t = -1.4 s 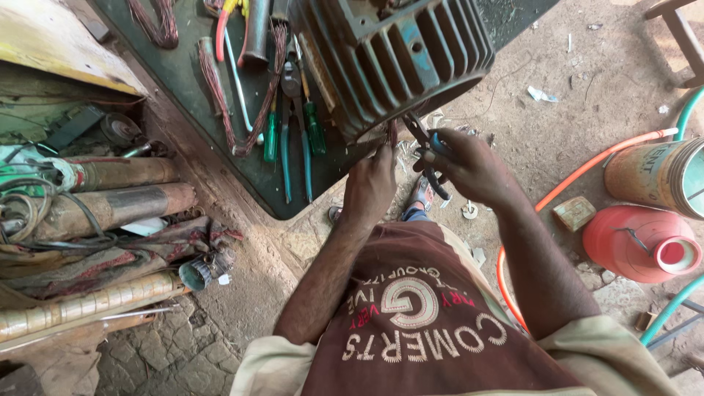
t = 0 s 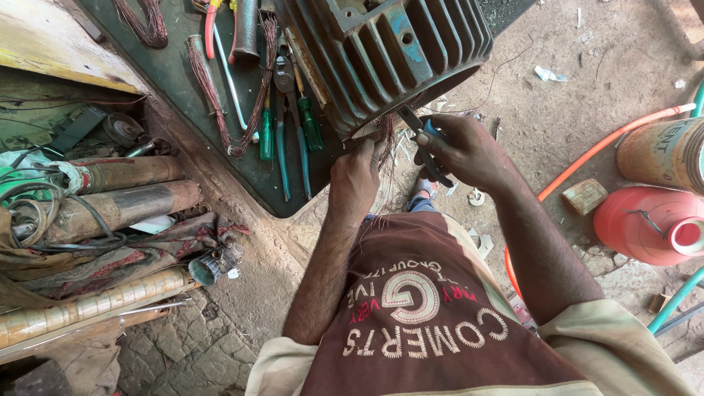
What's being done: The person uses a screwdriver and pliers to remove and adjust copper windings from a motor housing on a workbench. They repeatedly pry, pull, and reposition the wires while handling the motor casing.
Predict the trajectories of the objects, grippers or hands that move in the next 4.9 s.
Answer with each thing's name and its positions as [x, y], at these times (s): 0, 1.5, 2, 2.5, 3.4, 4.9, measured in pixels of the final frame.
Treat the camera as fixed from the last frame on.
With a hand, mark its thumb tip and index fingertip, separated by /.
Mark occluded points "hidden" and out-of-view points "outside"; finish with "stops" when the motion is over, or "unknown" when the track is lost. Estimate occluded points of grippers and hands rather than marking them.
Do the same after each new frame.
blue-handled cutting pliers: [421, 133] [419, 126] [420, 135] [421, 134] [421, 125] [424, 116]
right hand: [421, 136]/[419, 142] [413, 143]/[424, 146] [412, 143]/[419, 158] [414, 138]/[415, 153] [413, 131]/[428, 142] [449, 131]/[445, 127]

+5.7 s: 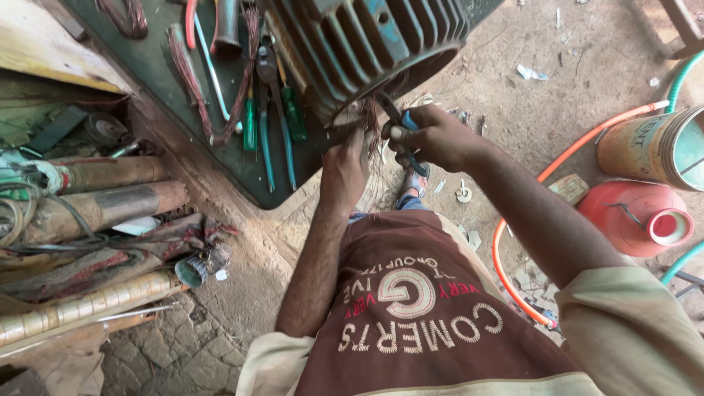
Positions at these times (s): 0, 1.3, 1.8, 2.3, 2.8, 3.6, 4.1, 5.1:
blue-handled cutting pliers: [403, 122] [403, 106] [400, 99] [397, 99] [402, 98] [405, 100] [407, 101] [410, 102]
frayed copper winding bundle: [370, 123] [374, 128] [369, 129] [372, 126] [372, 128] [371, 128] [369, 144] [377, 122]
left hand: [363, 145]/[364, 132] [369, 143]/[366, 141] [373, 146]/[370, 133] [368, 142]/[368, 130] [369, 137]/[368, 137] [373, 140]/[372, 132] [378, 144]/[375, 134] [371, 143]/[370, 131]
right hand: [396, 132]/[396, 140] [410, 131]/[418, 138] [405, 122]/[403, 89] [396, 118]/[405, 124] [400, 126]/[413, 128] [403, 124]/[405, 99] [404, 128]/[398, 119] [395, 137]/[414, 125]

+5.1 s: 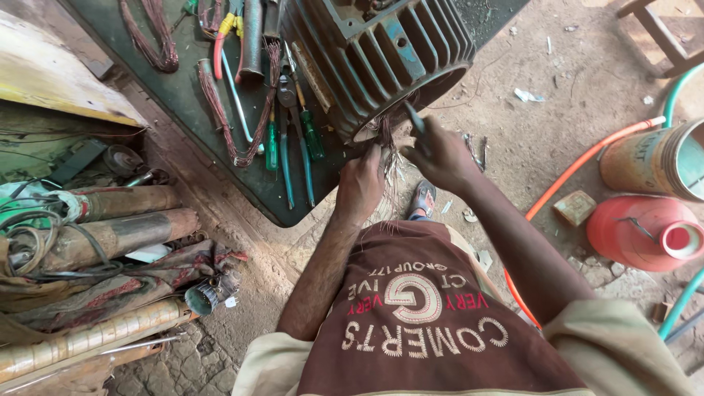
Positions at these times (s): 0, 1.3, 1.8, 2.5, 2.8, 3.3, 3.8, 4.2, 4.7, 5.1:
blue-handled cutting pliers: [416, 120] outside outside outside outside outside outside outside hidden hidden
long green-handled screwdriver: [272, 124] [272, 124] [280, 128] [338, 226] [405, 218] [367, 214] [328, 197] [318, 188] [338, 189] [346, 197]
finned motor housing: [381, 53] [381, 53] [381, 53] [381, 53] [381, 53] [349, 60] [356, 58] [360, 55] [377, 55] [380, 63]
frayed copper winding bundle: [387, 139] [384, 157] stops
left hand: [382, 159]/[381, 148] [323, 165]/[310, 164] [287, 153]/[275, 161] [304, 276]/[309, 263] [299, 204]/[294, 191] [402, 38]/outside [394, 46]/[386, 19] [391, 45]/[381, 21] [396, 40]/[390, 20] [394, 42]/[391, 25]
right hand: [405, 152]/[422, 140] outside [512, 158]/[518, 147] [331, 232]/[331, 207] [379, 224]/[382, 201] [370, 243]/[372, 215] [327, 220]/[325, 197] [308, 202]/[311, 186] [336, 206]/[333, 196] [351, 218]/[342, 203]

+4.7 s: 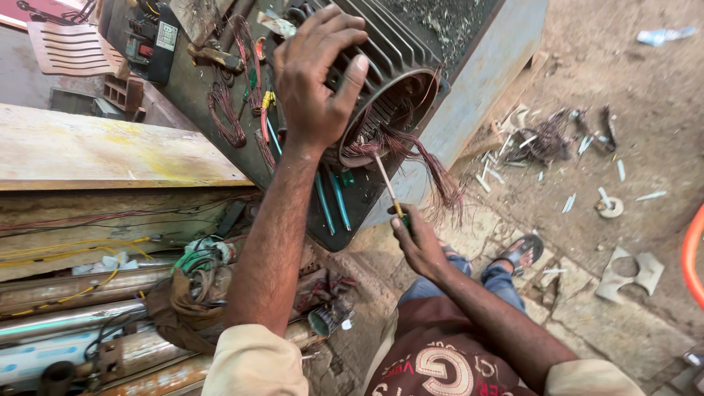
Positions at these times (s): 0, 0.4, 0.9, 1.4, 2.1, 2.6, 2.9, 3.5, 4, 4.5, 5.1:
long green-handled screwdriver: [395, 202] [402, 209] [426, 181] [416, 196] [405, 196] [390, 192] [404, 167] [409, 216] [404, 195] [418, 153] [398, 231]
finned motor housing: [374, 68] [380, 74] [386, 75] [391, 74] [388, 77] [385, 83] [387, 84] [396, 82] [391, 86] [392, 87] [377, 86]
left hand: [364, 57]/[361, 35] [364, 60]/[364, 40] [368, 57]/[368, 39] [371, 56]/[371, 39] [368, 64]/[369, 44] [366, 69]/[369, 50] [368, 76]/[373, 53] [374, 62]/[380, 42] [374, 62]/[376, 51] [369, 67]/[370, 62] [368, 61]/[356, 67]
right hand: [393, 221]/[392, 210] [408, 231]/[401, 216] [429, 211]/[433, 188] [418, 224]/[422, 198] [408, 224]/[415, 206] [385, 208]/[399, 195] [403, 195]/[404, 166] [419, 246]/[419, 219] [408, 224]/[411, 197] [424, 169]/[421, 153] [411, 255]/[410, 225]

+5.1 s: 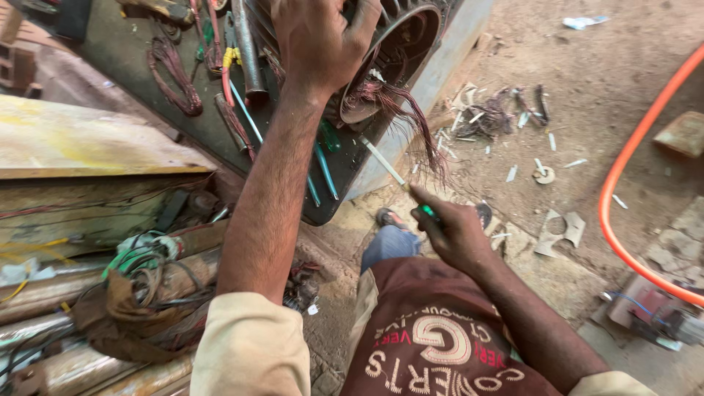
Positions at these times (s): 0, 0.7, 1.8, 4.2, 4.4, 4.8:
long green-handled screwdriver: [407, 188] [347, 197] [331, 139] stops
finned motor housing: [376, 33] [369, 34] [333, 41] [409, 2] outside outside
left hand: outside/[356, 9] [461, 4]/outside [342, 66]/[318, 12] outside outside outside
right hand: [413, 216]/[410, 185] [340, 206]/[341, 177] outside unknown

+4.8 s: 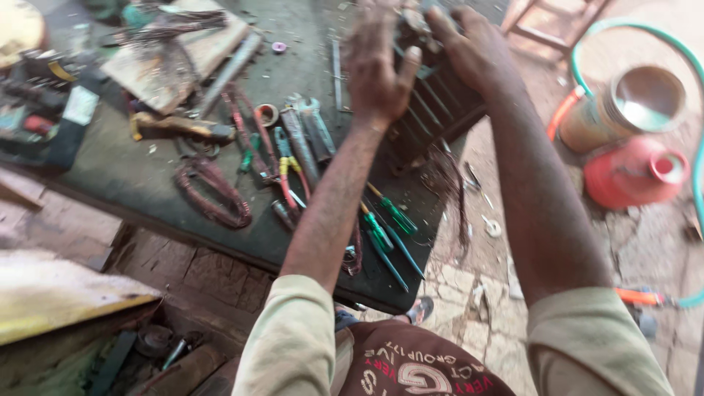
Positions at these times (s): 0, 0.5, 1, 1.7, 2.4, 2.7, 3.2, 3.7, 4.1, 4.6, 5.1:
finned motor housing: [429, 90] [435, 83] [432, 82] [438, 67] [432, 70] [435, 69] [437, 53] [436, 51] [439, 49] [441, 46] [440, 52]
left hand: [413, 49]/[388, 6] [423, 30]/outside [427, 31]/outside [429, 22]/outside [404, 56]/[348, 60] [400, 55]/[354, 63] [386, 41]/[352, 49] [385, 41]/[361, 52] [383, 43]/[358, 51] [388, 40]/[359, 48] [388, 46]/[362, 53]
right hand: [435, 14]/[449, 14] outside/[464, 2] outside/[459, 1] [460, 12]/outside [470, 23]/[463, 20] [470, 19]/[464, 14] outside/[486, 5] outside outside outside outside

